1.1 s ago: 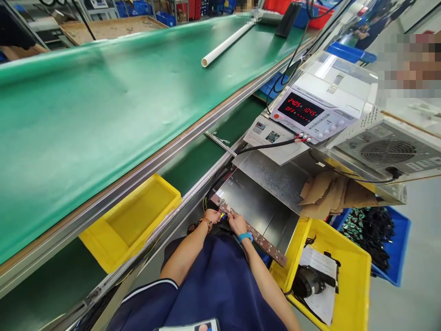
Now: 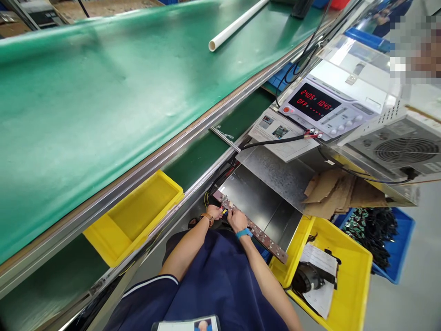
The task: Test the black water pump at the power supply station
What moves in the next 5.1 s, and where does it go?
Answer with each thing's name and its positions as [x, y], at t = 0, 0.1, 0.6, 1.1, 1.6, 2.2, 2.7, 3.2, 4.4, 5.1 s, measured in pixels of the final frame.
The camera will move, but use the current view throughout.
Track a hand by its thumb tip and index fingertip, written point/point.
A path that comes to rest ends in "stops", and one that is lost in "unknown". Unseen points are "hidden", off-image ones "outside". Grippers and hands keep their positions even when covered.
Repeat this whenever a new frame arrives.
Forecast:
black water pump: [307, 279] [307, 279] [307, 279] [307, 279] [307, 279] [307, 279] [310, 282] [312, 285] [260, 227] [266, 214]
left hand: [223, 209]/[223, 212] [223, 209]/[223, 212] [223, 209]/[223, 211] [223, 209]/[223, 211] [223, 209]/[223, 211] [224, 208]/[224, 212] [211, 207]/[208, 209] [288, 230]/[281, 221] [265, 204]/[257, 205] [258, 167]/[256, 170]
right hand: [230, 210]/[230, 216] [229, 210]/[230, 215] [225, 205]/[230, 209] [223, 203]/[229, 205] [221, 200]/[227, 204] [226, 217]/[226, 211] unknown

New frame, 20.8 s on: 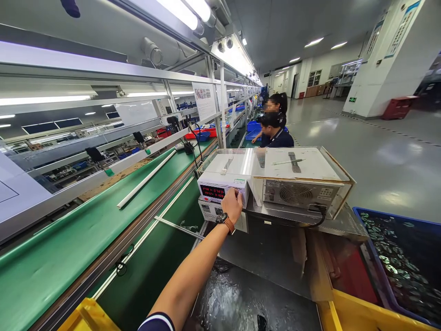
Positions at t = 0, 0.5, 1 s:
left hand: [238, 194]/[239, 194] [239, 194]/[239, 194] [238, 203]/[236, 200]

